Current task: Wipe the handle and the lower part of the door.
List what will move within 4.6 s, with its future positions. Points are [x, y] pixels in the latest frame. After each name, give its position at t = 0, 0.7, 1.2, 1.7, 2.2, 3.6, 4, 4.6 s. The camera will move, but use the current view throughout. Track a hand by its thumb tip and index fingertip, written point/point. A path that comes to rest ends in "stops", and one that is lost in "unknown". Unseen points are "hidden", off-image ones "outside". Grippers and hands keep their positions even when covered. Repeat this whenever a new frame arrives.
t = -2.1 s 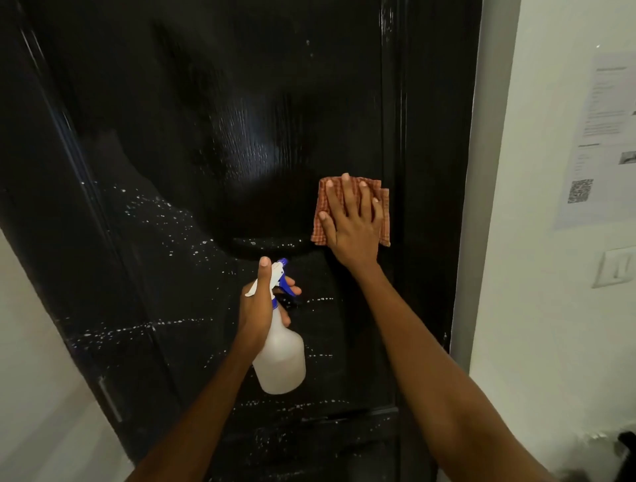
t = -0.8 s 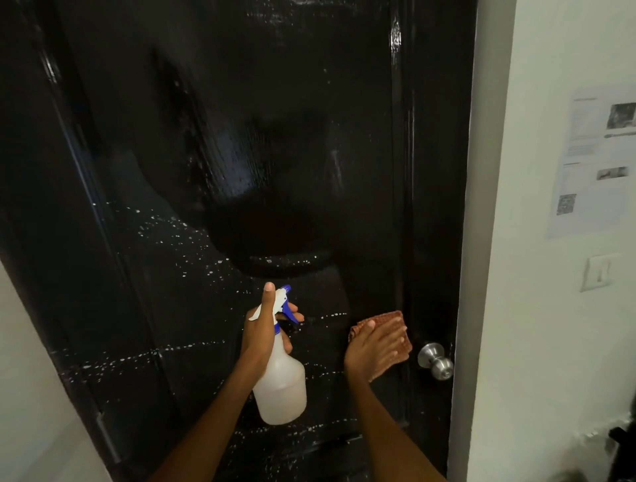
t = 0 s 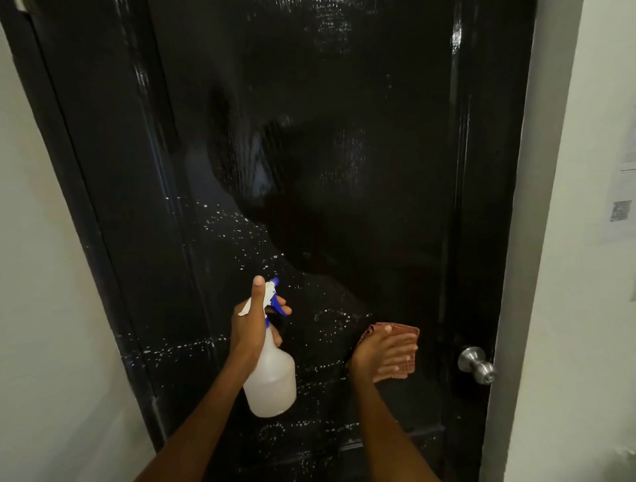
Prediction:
white spray bottle with blue trigger: [269, 363] [215, 355] [198, 377] [192, 355] [187, 387] [250, 451] [204, 450] [211, 406]
red checked cloth: [390, 350] [318, 308] [309, 302] [324, 223] [268, 277] hidden [275, 343] [317, 330]
left hand: [257, 279]/[283, 305] [192, 275]/[224, 298] [185, 292]/[213, 312] [159, 277]/[194, 294] [157, 307]/[195, 322] [232, 373]/[257, 389] [179, 368]/[210, 383] [191, 327]/[219, 351]
right hand: [390, 327]/[411, 335] [292, 308]/[313, 282] [283, 301]/[301, 274] [302, 230]/[324, 202] [244, 292]/[246, 260] unknown

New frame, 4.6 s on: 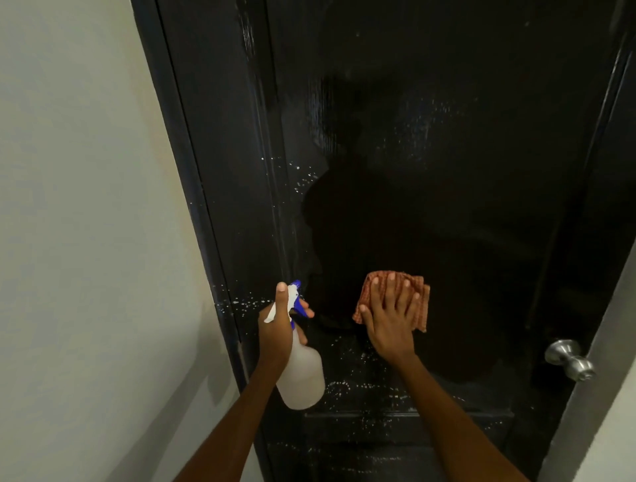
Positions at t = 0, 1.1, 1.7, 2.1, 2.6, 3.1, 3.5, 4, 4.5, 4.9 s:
white spray bottle with blue trigger: [299, 359] [249, 276] [237, 254] [222, 256] [209, 268] [220, 295] [218, 270] [204, 211] [185, 152] [187, 238]
red checked cloth: [394, 301] [358, 102] [318, 84] [300, 137] [306, 153] [319, 237] [276, 48] [279, 107] outside [216, 119]
left hand: [282, 285]/[304, 311] [220, 192]/[252, 215] [206, 156]/[242, 186] [189, 160]/[226, 190] [173, 169]/[214, 199] [185, 198]/[224, 225] [182, 173]/[219, 203] [165, 95]/[207, 139] [131, 15]/[182, 70] [141, 127]/[188, 165]
right hand: [366, 306]/[382, 278] [313, 118]/[330, 71] [290, 104]/[274, 61] [276, 178]/[264, 138] [288, 178]/[269, 152] [307, 257]/[284, 241] [244, 60]/[241, 8] [246, 121]/[252, 71] outside [194, 146]/[169, 116]

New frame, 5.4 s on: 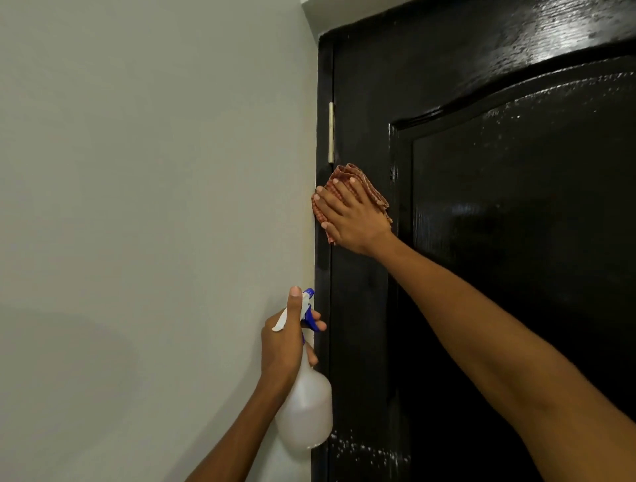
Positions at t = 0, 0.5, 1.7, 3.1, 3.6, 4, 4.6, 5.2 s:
white spray bottle with blue trigger: [304, 389] outside outside outside outside outside outside outside
red checked cloth: [350, 202] [355, 379] [352, 469] [403, 300] outside [408, 415] outside outside
left hand: [294, 295]/[319, 319] [290, 377]/[312, 399] [284, 460]/outside [314, 410]/[332, 433] [310, 436]/[330, 457] [321, 440]/[344, 466] [341, 478]/outside [351, 481]/outside
right hand: [325, 222]/[321, 192] [351, 424]/[319, 394] outside/[314, 472] [373, 316]/[383, 281] outside [381, 426]/[394, 381] outside outside/[491, 453]

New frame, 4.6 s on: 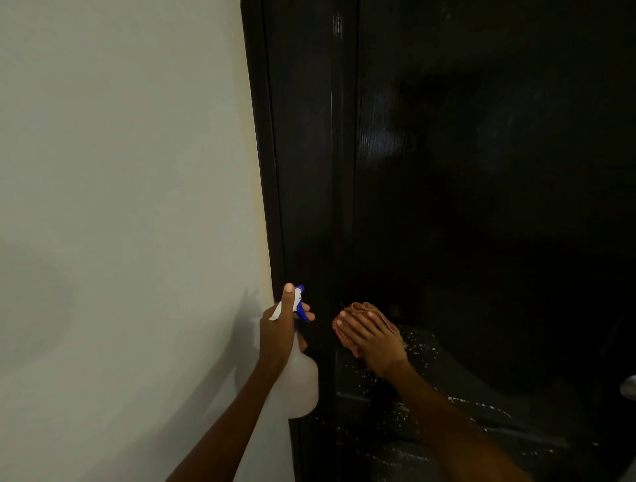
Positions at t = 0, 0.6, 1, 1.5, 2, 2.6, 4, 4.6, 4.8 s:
white spray bottle with blue trigger: [298, 369] [307, 369] [326, 380] [304, 385] [309, 388] [322, 396] [348, 441] [347, 447] [349, 446]
red checked cloth: [368, 329] [419, 288] [438, 337] [368, 298] [366, 353] [378, 330] [457, 380] [439, 385] [437, 387]
left hand: [295, 287]/[307, 309] [304, 289]/[319, 312] [324, 305]/[338, 325] [305, 306]/[313, 331] [309, 309]/[321, 337] [316, 324]/[331, 339] [339, 398]/[352, 396] [346, 400]/[357, 408] [346, 405]/[360, 405]
right hand: [361, 354]/[344, 320] [389, 290]/[412, 262] [416, 342]/[432, 313] [344, 311]/[352, 275] [347, 383]/[347, 334] [361, 352]/[355, 320] [427, 373]/[446, 355] [413, 380]/[429, 364] [411, 382]/[428, 366]

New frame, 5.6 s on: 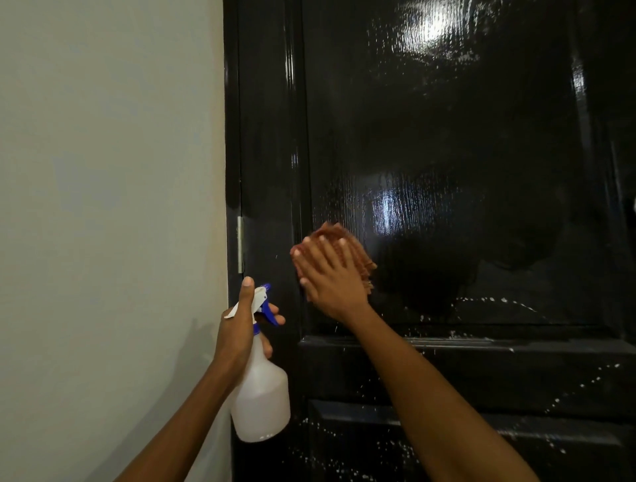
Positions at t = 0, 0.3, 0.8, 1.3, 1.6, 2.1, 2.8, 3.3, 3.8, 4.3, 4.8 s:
white spray bottle with blue trigger: [259, 381] [275, 389] [252, 398] [228, 391] [227, 394] [206, 376] [201, 397] [199, 392] [196, 381] [206, 383] [202, 384]
red checked cloth: [334, 260] [360, 298] [349, 301] [330, 251] [322, 313] [285, 208] [280, 273] [278, 265] [269, 188] [255, 215] [256, 230]
left hand: [248, 284]/[275, 312] [266, 291]/[292, 319] [242, 297]/[269, 323] [216, 292]/[245, 316] [213, 293]/[245, 320] [193, 276]/[224, 300] [189, 290]/[222, 316] [191, 289]/[224, 316] [189, 282]/[222, 309] [195, 287]/[228, 311] [188, 286]/[224, 312]
right hand: [305, 279]/[302, 247] [345, 320]/[334, 289] [323, 317]/[323, 283] [303, 270]/[307, 237] [301, 341]/[291, 306] [259, 219]/[256, 190] [256, 304]/[237, 287] [259, 285]/[248, 261] [246, 196]/[246, 168] [231, 226]/[229, 207] [230, 252]/[228, 240]

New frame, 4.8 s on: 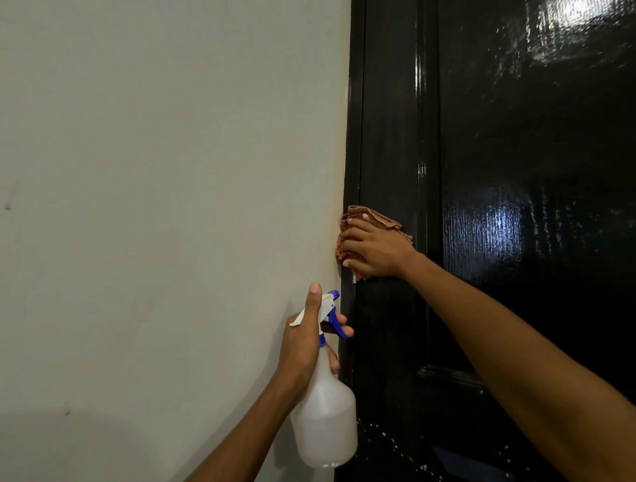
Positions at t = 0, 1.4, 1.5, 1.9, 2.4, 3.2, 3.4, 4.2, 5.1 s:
white spray bottle with blue trigger: [324, 400] [316, 458] [311, 465] [312, 455] [314, 424] [318, 394] [319, 395] [327, 388] [335, 425]
red checked cloth: [373, 240] [381, 326] [392, 291] [379, 356] [400, 275] [379, 214] [374, 227] [370, 227] [393, 285]
left hand: [315, 291]/[344, 323] [307, 334]/[334, 365] [303, 340]/[331, 368] [304, 328]/[333, 362] [309, 309]/[337, 339] [308, 287]/[339, 317] [310, 290]/[340, 318] [319, 286]/[350, 316] [318, 313]/[349, 341]
right hand: [346, 260]/[342, 248] [364, 350]/[349, 323] [372, 311]/[364, 282] [361, 384]/[344, 357] [376, 292]/[378, 258] [363, 235]/[350, 211] [354, 252]/[341, 235] [349, 248]/[347, 240] [370, 308]/[365, 277]

